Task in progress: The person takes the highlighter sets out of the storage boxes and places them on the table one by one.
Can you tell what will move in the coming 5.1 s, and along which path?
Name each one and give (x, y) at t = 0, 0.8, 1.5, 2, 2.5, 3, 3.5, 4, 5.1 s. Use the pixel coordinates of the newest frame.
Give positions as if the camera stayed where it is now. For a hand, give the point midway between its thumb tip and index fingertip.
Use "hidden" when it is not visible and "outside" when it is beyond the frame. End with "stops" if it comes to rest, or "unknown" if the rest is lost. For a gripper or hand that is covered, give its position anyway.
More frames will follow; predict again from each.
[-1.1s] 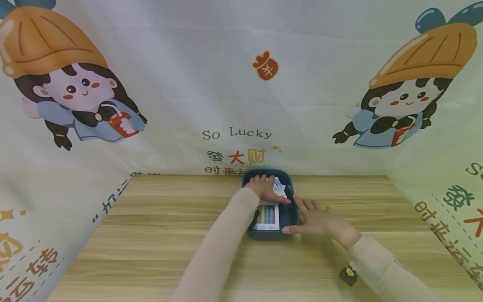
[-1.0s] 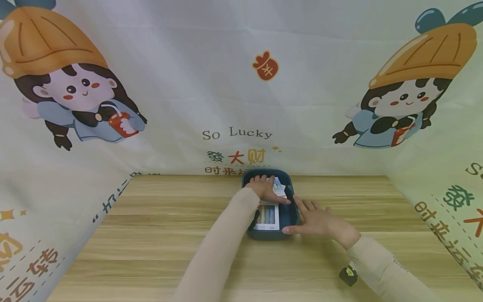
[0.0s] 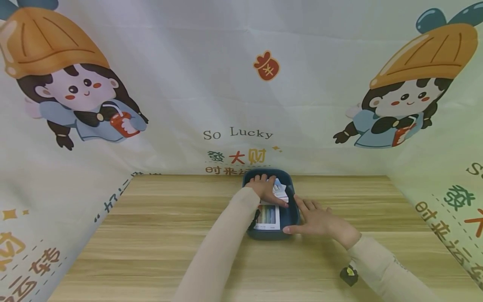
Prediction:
light blue cartoon highlighter box: (275, 190) (275, 191) (275, 186) (273, 182) (270, 211) stops
left hand: (272, 187) (272, 188) (273, 183) (269, 180) (266, 179) (268, 186) (266, 192) (267, 195) (268, 196)

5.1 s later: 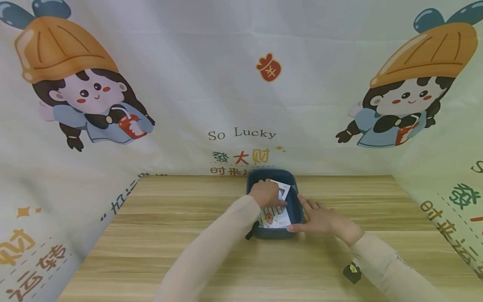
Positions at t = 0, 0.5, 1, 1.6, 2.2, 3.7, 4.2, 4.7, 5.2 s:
light blue cartoon highlighter box: (274, 211) (274, 210) (274, 210) (273, 206) (270, 198) (255, 221) (256, 235) (258, 247) (263, 263)
left hand: (272, 195) (272, 191) (273, 193) (275, 189) (272, 180) (263, 200) (264, 211) (265, 221) (270, 234)

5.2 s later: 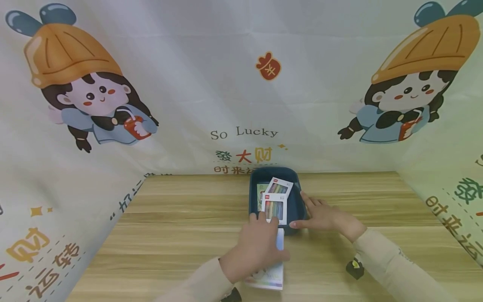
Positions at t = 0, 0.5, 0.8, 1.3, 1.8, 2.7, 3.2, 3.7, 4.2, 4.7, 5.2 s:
light blue cartoon highlighter box: (266, 259) (269, 268) (270, 272) (278, 278) (289, 282) (301, 282) (307, 280) (309, 278) stops
left hand: (272, 231) (276, 241) (277, 244) (284, 252) (292, 257) (303, 252) (307, 252) (308, 249) (309, 251) (308, 253) (309, 256)

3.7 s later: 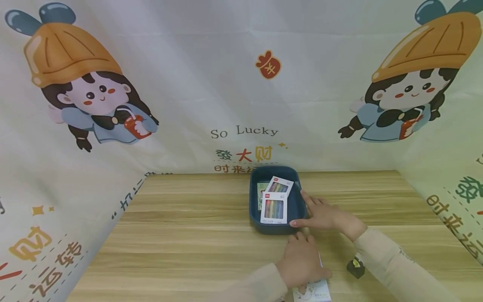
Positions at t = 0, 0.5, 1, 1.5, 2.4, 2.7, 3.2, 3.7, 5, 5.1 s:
left hand: (308, 248) (309, 250) (308, 252) (309, 255) (315, 267) (312, 267) (291, 263) (275, 251) (266, 213) (267, 209)

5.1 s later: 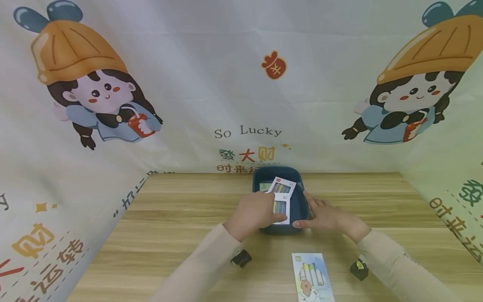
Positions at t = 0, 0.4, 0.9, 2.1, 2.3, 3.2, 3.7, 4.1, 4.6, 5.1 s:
white windowed highlighter box with red logo: (278, 208) (278, 208) (278, 208) (277, 208) (277, 208) (277, 207) (277, 204) (276, 201) (277, 200) (278, 193)
left hand: (270, 209) (276, 195) (280, 195) (279, 201) (279, 201) (280, 199) (281, 195) (280, 192) (279, 190) (280, 182)

